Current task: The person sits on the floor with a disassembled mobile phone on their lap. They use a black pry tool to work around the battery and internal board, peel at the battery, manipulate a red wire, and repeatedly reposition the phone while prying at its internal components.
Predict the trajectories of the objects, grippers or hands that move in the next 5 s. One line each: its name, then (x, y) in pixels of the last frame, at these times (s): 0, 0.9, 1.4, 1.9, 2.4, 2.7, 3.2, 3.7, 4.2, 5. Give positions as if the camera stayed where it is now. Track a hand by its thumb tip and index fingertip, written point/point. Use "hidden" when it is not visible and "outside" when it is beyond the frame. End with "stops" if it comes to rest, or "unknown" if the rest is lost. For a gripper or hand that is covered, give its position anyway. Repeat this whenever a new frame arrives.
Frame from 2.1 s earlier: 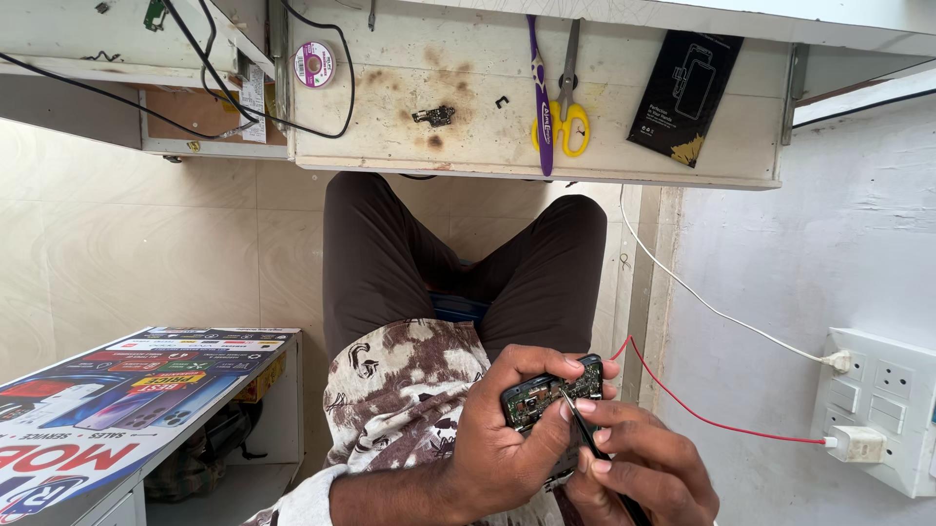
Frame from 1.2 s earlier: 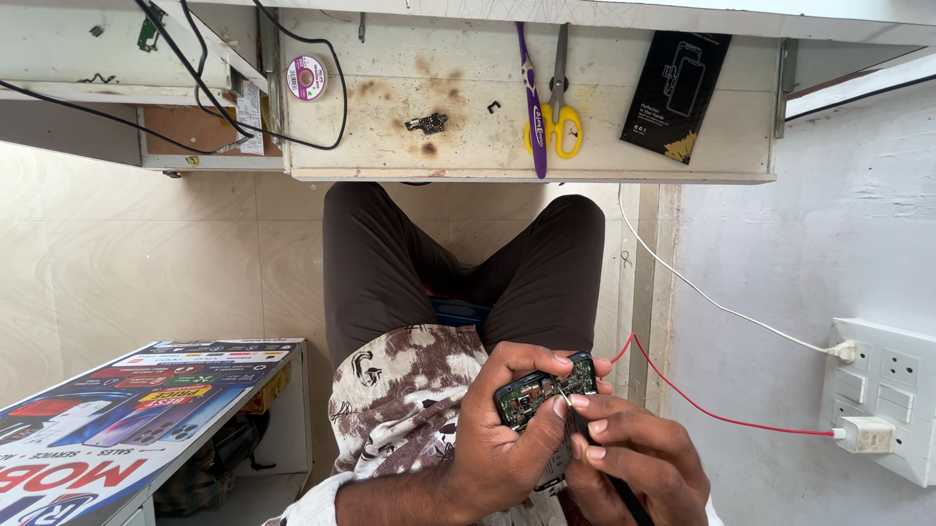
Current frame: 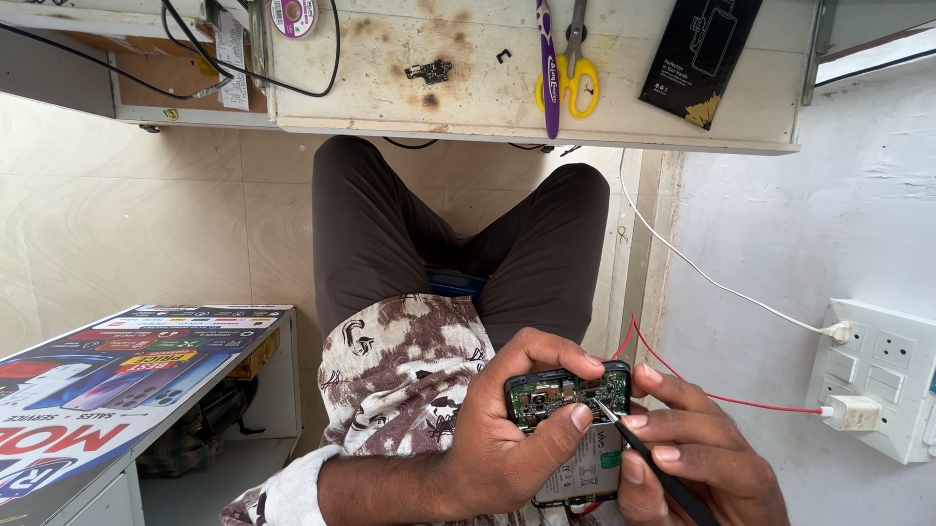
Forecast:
disassembled mobile phone: (573, 434) (571, 420) (522, 361) (499, 305) (505, 296) (502, 293) (502, 293) (504, 292) (515, 312) (528, 345)
black tweezers (pry tool): (658, 469) (662, 460) (671, 287) (580, 217) stops
left hand: (582, 414)/(583, 373) (584, 389)/(583, 364) (508, 314)/(503, 292) (493, 270)/(485, 253) (506, 268)/(499, 246) (505, 262)/(498, 244) (505, 261)/(497, 243) (505, 261)/(497, 244) (515, 267)/(506, 254) (525, 293)/(521, 279)
right hand: (634, 448)/(673, 440) (647, 440)/(684, 436) (620, 250)/(626, 235) (541, 192)/(536, 186) stops

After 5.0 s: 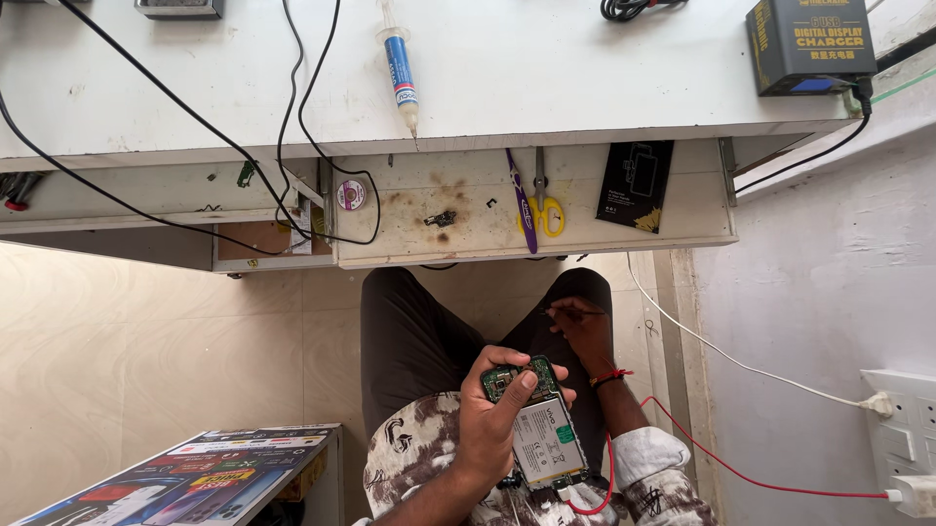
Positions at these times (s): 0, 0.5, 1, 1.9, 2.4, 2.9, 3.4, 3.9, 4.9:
disassembled mobile phone: (537, 421) (537, 421) (538, 421) (490, 361) (485, 352) (487, 351) (492, 352) (496, 346) (483, 347)
black tweezers (pry tool): (579, 310) (576, 310) (574, 310) (593, 458) (585, 434) (586, 435) hidden hidden (577, 383)
red charging cable: (684, 432) (684, 432) (684, 432) (662, 398) (651, 401) (646, 401) (650, 405) (690, 414) (672, 416)
left hand: (528, 375)/(525, 365) (530, 373)/(525, 363) (531, 374)/(528, 362) (469, 317)/(462, 306) (459, 310)/(452, 299) (462, 312)/(456, 300) (467, 311)/(463, 300) (468, 303)/(462, 292) (451, 305)/(447, 295)
right hand: (539, 295)/(538, 290) (537, 293)/(537, 290) (536, 293)/(537, 288) (556, 446)/(563, 420) (548, 422)/(558, 383) (547, 415)/(545, 403) (559, 420)/(537, 399) (559, 415)/(537, 381) (559, 388)/(564, 355)

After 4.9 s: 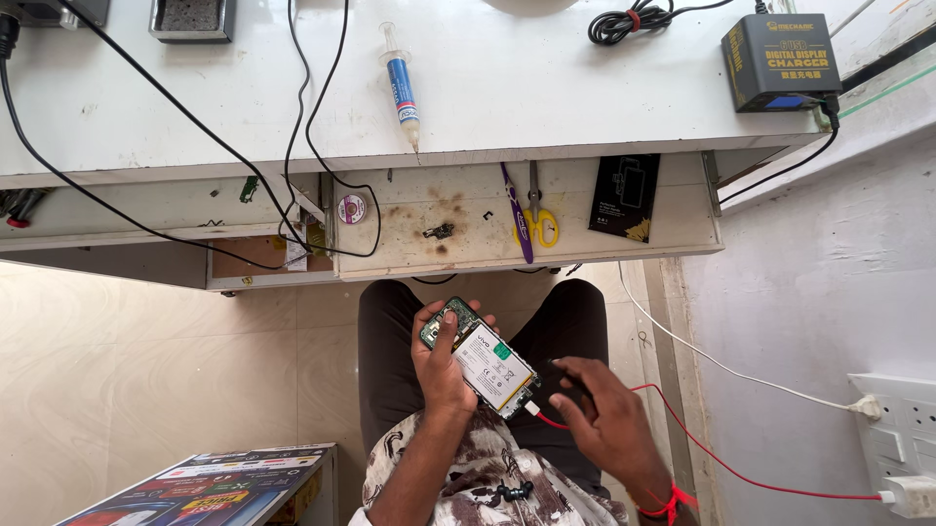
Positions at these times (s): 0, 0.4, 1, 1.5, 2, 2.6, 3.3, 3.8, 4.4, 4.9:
disassembled mobile phone: (481, 357) (485, 370) (505, 397) (548, 433) (550, 434) (544, 437) stops
black tweezers (pry tool): (575, 390) (586, 360) (621, 373) (630, 496) (628, 507) (596, 493) (590, 496) (597, 494) (605, 504) (614, 512)
left hand: (450, 315)/(445, 306) (459, 327)/(453, 318) (473, 349)/(487, 339) (480, 367)/(537, 370) (476, 388)/(537, 386) (472, 396)/(537, 395) (466, 400)/(528, 404) stops
right hand: (557, 395)/(562, 362) (582, 366)/(573, 341) (600, 371)/(598, 353) (621, 510)/(667, 503) (622, 513)/(638, 481) (600, 525)/(616, 499) outside/(617, 508) outside/(621, 503) outside/(622, 502) outside/(615, 499)

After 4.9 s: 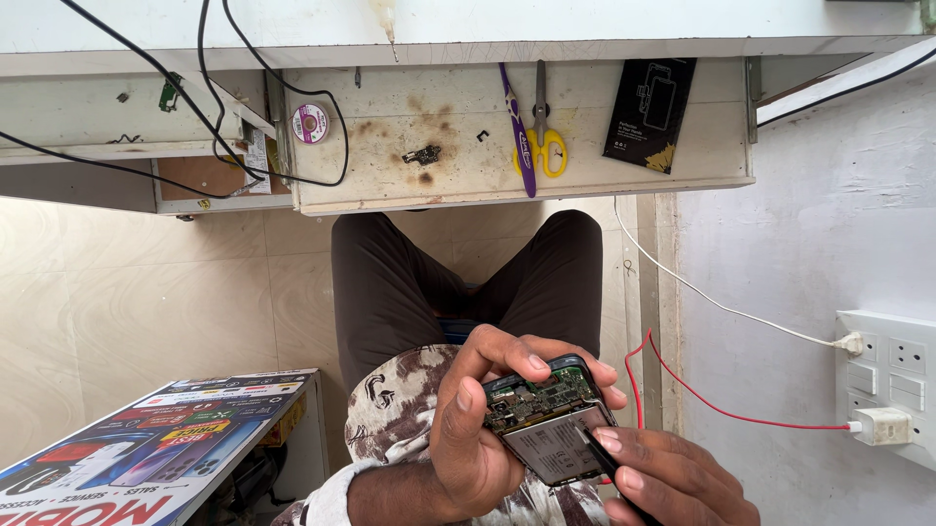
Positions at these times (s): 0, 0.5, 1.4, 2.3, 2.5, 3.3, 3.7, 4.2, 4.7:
black tweezers (pry tool): (616, 475) (648, 478) (650, 487) (637, 485) (637, 487) (717, 494) (683, 463) (675, 451) (698, 447)
left hand: (462, 376)/(533, 374) (478, 377)/(541, 373) (477, 379)/(542, 375) (476, 378)/(543, 374) (475, 378)/(542, 375) (499, 365)/(573, 363) (496, 359)/(559, 343) (501, 355)/(561, 345) (502, 346)/(559, 335)
right hand: (603, 494)/(620, 465) (622, 459)/(648, 441) (625, 476)/(659, 464) (609, 469)/(642, 462) (606, 471)/(643, 464) outside/(734, 428) (649, 462)/(687, 370) (637, 445)/(671, 362) (666, 411)/(641, 383)

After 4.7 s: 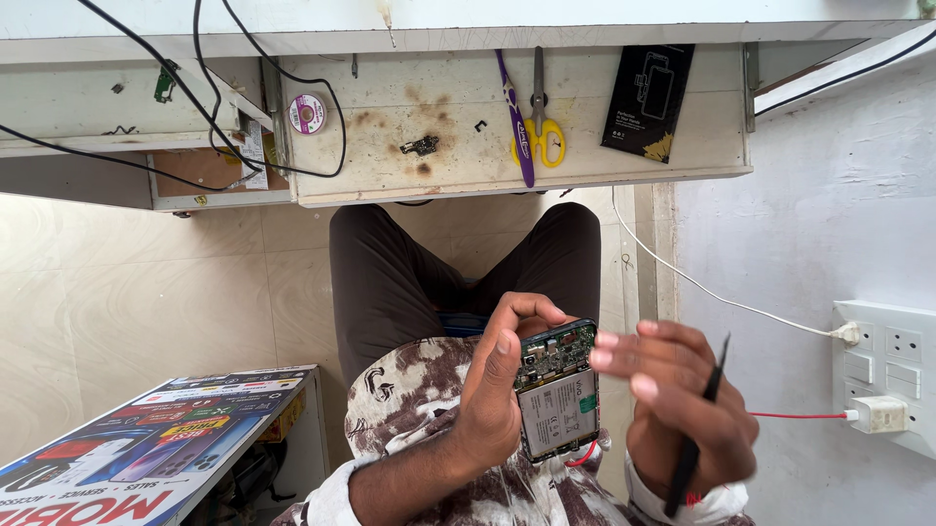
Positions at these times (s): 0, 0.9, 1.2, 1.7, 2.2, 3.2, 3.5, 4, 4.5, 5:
disassembled mobile phone: (556, 392) (558, 382) (557, 379) (557, 377) (557, 388) (541, 404) (541, 402) (531, 390) (529, 383) (527, 376)
black tweezers (pry tool): (698, 430) (641, 368) (640, 376) (660, 370) (653, 372) (642, 387) (635, 385) (664, 391) (637, 412) (622, 399)
left hand: (502, 334)/(558, 323) (521, 321)/(564, 313) (519, 322)/(563, 315) (512, 316)/(559, 314) (509, 309)/(557, 313) (489, 310)/(540, 319) (497, 307)/(541, 317) (485, 303)/(527, 310) (479, 299)/(523, 307) (477, 309)/(521, 310)
right hand: (666, 394)/(641, 368) (589, 334)/(600, 326) (591, 335)/(599, 327) (599, 330)/(608, 323) (584, 344)/(604, 331) (574, 374)/(592, 357) (572, 364)/(589, 345) (601, 361)/(620, 351) (581, 391)/(579, 362) (562, 396)/(562, 366)

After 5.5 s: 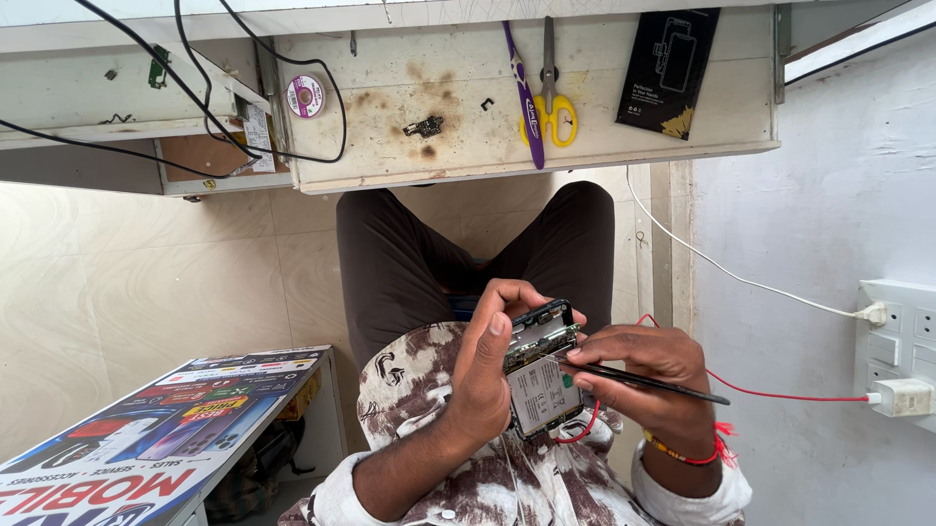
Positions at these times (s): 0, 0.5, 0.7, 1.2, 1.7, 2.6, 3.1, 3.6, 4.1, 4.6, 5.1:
disassembled mobile phone: (544, 370) (539, 366) (539, 365) (533, 372) (538, 380) (552, 403) (551, 399) (547, 393) (539, 383) (536, 384) (533, 393)
black tweezers (pry tool): (646, 381) (644, 373) (650, 380) (674, 397) (652, 431) (698, 438) (709, 449) (690, 456) (665, 451) (660, 452) (663, 461)
left hand: (498, 315)/(541, 308) (490, 314)/(537, 307) (488, 313)/(535, 307) (515, 344)/(533, 311) (521, 372)/(546, 318) (529, 425)/(549, 352) (535, 412)/(547, 350) (529, 406)/(544, 343) (516, 396)/(536, 327) (511, 393)/(529, 328) (521, 400)/(524, 340)
right hand: (581, 382)/(577, 356) (579, 378)/(578, 354) (585, 380)/(584, 354) (631, 381)/(631, 356) (593, 417)/(605, 414) (658, 446)/(664, 449) (655, 436)/(677, 442) (641, 446)/(645, 445) (605, 447)/(625, 449) (600, 452)/(618, 455) (598, 460)/(617, 468)

